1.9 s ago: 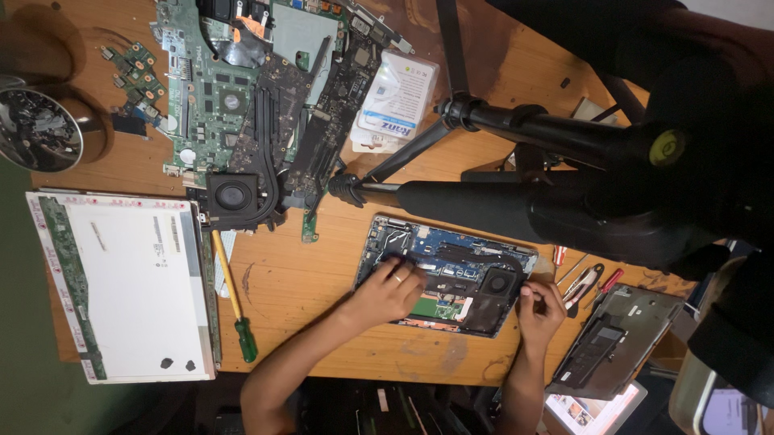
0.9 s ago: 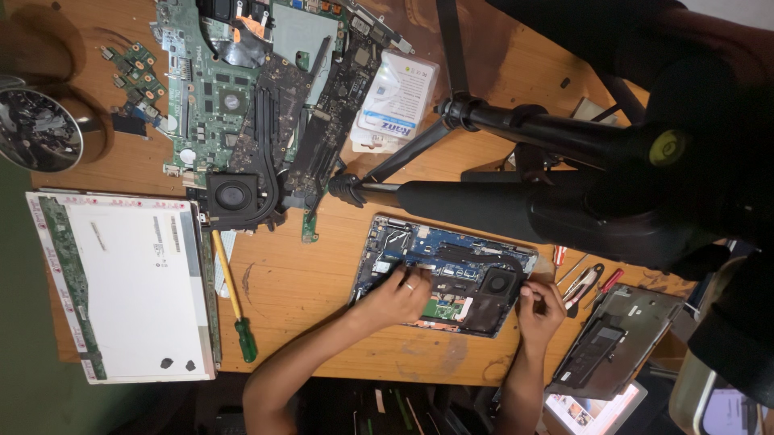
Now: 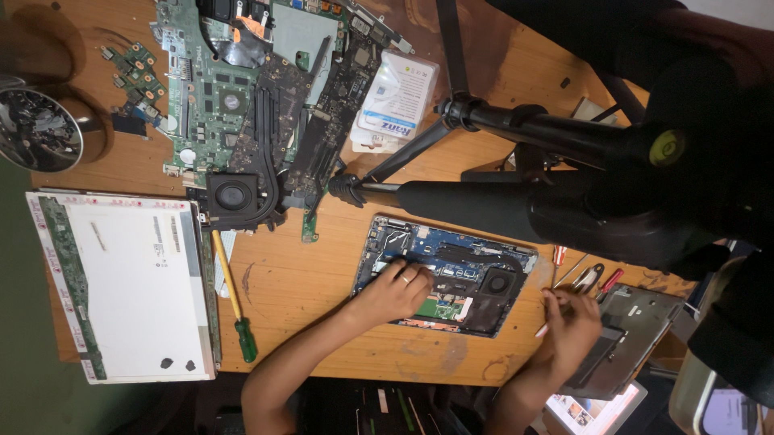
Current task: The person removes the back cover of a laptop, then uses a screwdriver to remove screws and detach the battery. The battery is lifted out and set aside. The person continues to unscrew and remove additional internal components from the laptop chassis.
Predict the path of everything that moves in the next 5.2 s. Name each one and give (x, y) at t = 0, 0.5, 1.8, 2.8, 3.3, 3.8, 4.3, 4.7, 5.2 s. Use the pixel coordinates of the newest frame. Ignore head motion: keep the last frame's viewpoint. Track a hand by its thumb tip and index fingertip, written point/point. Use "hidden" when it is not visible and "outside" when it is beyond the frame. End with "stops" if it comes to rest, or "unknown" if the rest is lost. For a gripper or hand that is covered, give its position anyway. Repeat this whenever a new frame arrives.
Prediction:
red, white and black precision screwdriver: (559, 256) (586, 260) (586, 379) (642, 393) (578, 348) (558, 345) (517, 346) (522, 354) (523, 365)
left hand: (422, 285)/(423, 275) (421, 287)/(424, 275) (419, 289)/(426, 276) (419, 289)/(427, 278) (418, 289)/(427, 277) (418, 288)/(427, 278) (442, 312)/(457, 306) (478, 308)/(487, 306) (479, 309)/(484, 305)
right hand: (553, 291)/(551, 298) (568, 298)/(552, 306) (540, 329)/(537, 316) (580, 355)/(576, 346) (526, 322)/(522, 314) (506, 314)/(505, 308) (489, 307)/(488, 304) (488, 311)/(490, 311) (523, 373)/(533, 359)

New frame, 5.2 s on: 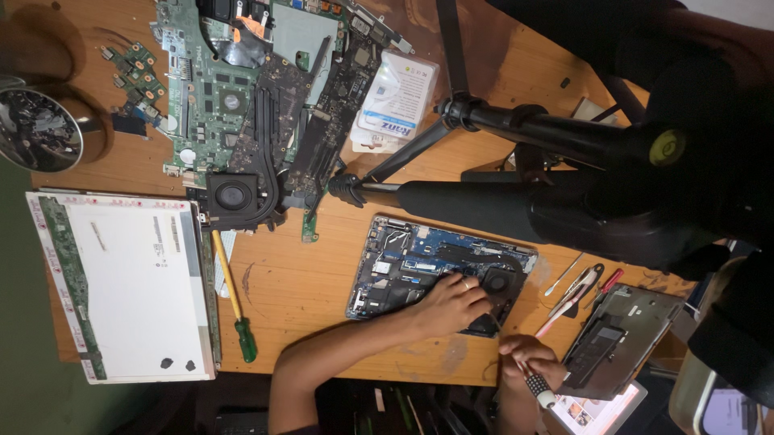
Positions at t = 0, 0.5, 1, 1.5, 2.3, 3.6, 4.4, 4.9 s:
red, white and black precision screwdriver: (522, 365) (516, 345) (515, 346) (530, 353) (474, 303) (547, 294) (578, 312) (579, 313)
left hand: (478, 309)/(483, 305) (478, 303)/(481, 300) (482, 302)/(479, 300) (492, 308)/(487, 307) (481, 308)/(485, 307) (500, 289)/(509, 295) (521, 281)/(527, 282) (523, 278)/(532, 281)
right hand: (522, 373)/(532, 359) (502, 333)/(509, 323) (482, 322)/(496, 316) (496, 327)/(498, 320) (486, 310)/(487, 295) (556, 312)/(559, 305) (554, 295)/(556, 291) (555, 293)/(558, 293)

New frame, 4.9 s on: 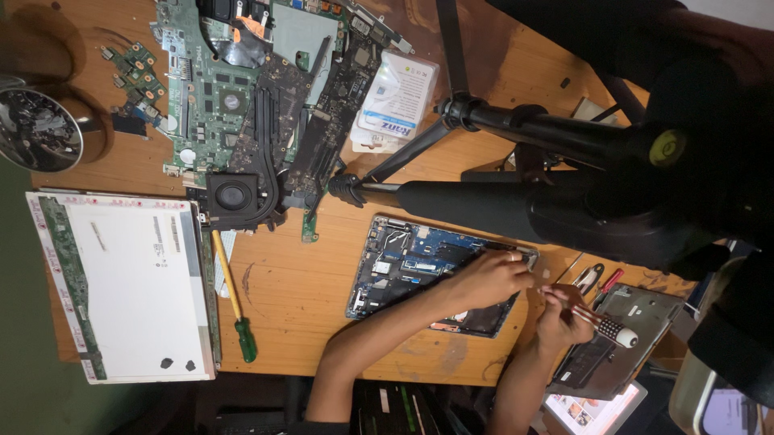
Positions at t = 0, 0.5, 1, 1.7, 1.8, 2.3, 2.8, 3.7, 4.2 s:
red, white and black precision screwdriver: (579, 312) (577, 317) (571, 315) (573, 312) (573, 309) (561, 315) (580, 289) stops
opened laptop with blue motherboard: (441, 275) (441, 275) (441, 275) (441, 275) (441, 275) (442, 275) (448, 260) stops
left hand: (524, 277)/(532, 280) (518, 282)/(525, 280) (523, 282)/(532, 283) (522, 279)/(530, 275) (530, 275)/(540, 270) (511, 277)/(511, 238) (523, 257)/(521, 218) (540, 261)/(547, 256) (534, 262)/(540, 256)
right hand: (555, 292)/(559, 292) (554, 291)/(557, 291) (548, 305)/(560, 302) (552, 304)/(555, 293) (546, 301)/(548, 293) (535, 297)/(534, 294) (548, 275)/(550, 273) (550, 279)/(553, 275) (554, 278)/(557, 271)

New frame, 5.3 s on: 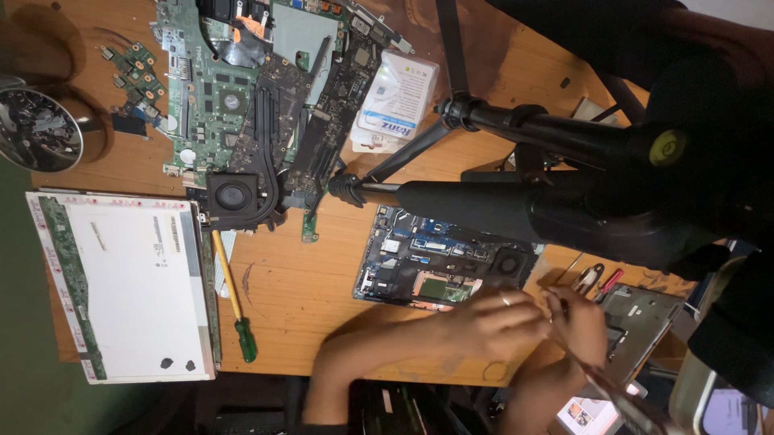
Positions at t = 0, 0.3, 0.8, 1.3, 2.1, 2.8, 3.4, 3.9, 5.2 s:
red, white and black precision screwdriver: (599, 379) (570, 325) (615, 360) (621, 350) (609, 343) (565, 323) (547, 297) (538, 291) (532, 298)
left hand: (530, 322)/(537, 329) (496, 284)/(512, 286) (490, 280)/(502, 262) (492, 273)/(495, 257) (450, 244)/(459, 229) (435, 236)/(440, 227) (477, 261)/(494, 254) (476, 254)/(491, 254) (481, 259)/(485, 255)
right hand: (551, 298)/(550, 287) (544, 288)/(542, 286) (579, 348)/(575, 341) (621, 343)/(611, 334) (604, 340)/(595, 324) (548, 321)/(534, 299) (524, 293)/(518, 274) (504, 281)/(506, 265) (498, 277)/(501, 271)

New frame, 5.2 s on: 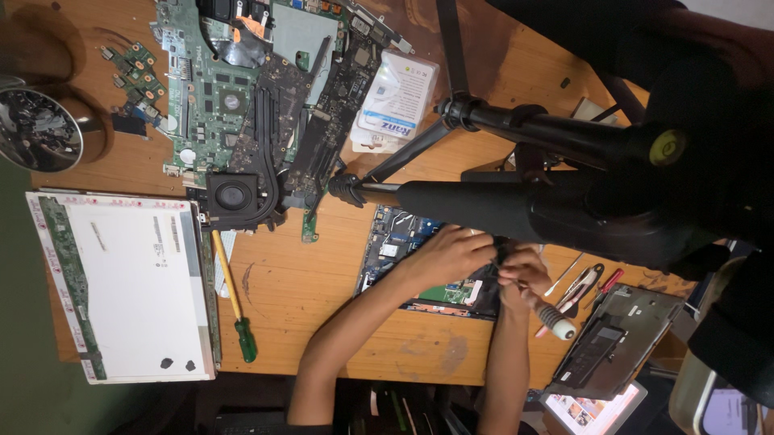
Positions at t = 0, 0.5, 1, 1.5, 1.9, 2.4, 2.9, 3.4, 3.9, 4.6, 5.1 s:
red, white and black precision screwdriver: (532, 298) (535, 289) (536, 290) (531, 293) (561, 309) (516, 261) (510, 267) (502, 269) (502, 266) (497, 268) (503, 266)
left hand: (481, 259)/(485, 256) (487, 259)/(489, 261) (483, 259)/(493, 256) (495, 262)/(490, 256) (488, 263)/(490, 254) (451, 225)/(455, 214) (450, 234)/(465, 227) (454, 239)/(463, 230) (456, 240)/(460, 228) (463, 240)/(464, 234) (468, 243)/(476, 232)
right hand: (498, 277)/(501, 271) (512, 270)/(515, 267) (510, 275)/(512, 274) (501, 284)/(507, 273) (523, 289)/(525, 282) (492, 244)/(491, 241) (484, 248)/(485, 243) (483, 259)/(481, 253) (479, 245)/(484, 239) (484, 260)/(477, 254) (474, 250)/(482, 251)

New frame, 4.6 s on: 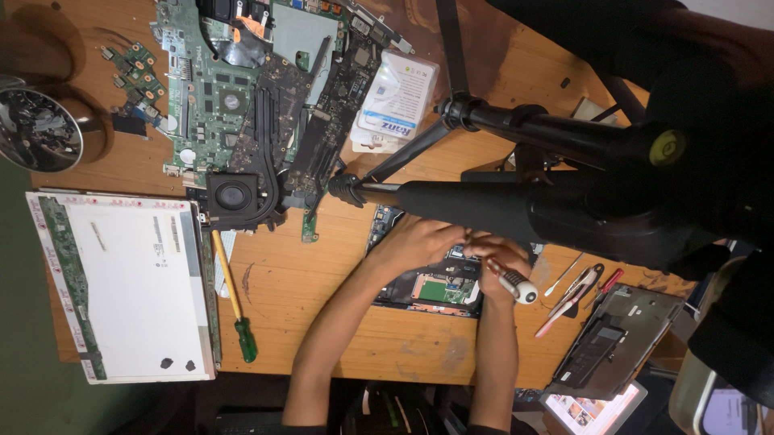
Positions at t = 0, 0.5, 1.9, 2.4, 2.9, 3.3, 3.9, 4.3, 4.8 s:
red, white and black precision screwdriver: (497, 268) (503, 266) (503, 273) (517, 274) (557, 276) (548, 278) stops
left hand: (463, 241)/(464, 235) (468, 243)/(476, 233) (467, 236)/(472, 239) (470, 245)/(478, 229) (465, 223)/(470, 207) (470, 237)/(475, 220) (483, 250)/(498, 244) (493, 246)/(496, 240) (492, 245)/(502, 244)
right hand: (484, 260)/(477, 254) (474, 250)/(482, 251) (480, 257)/(481, 254) (491, 258)/(489, 251) (530, 260)/(528, 256) (519, 259)/(520, 258) (520, 281)/(543, 268) (534, 272)/(536, 264) (520, 260)/(519, 263)

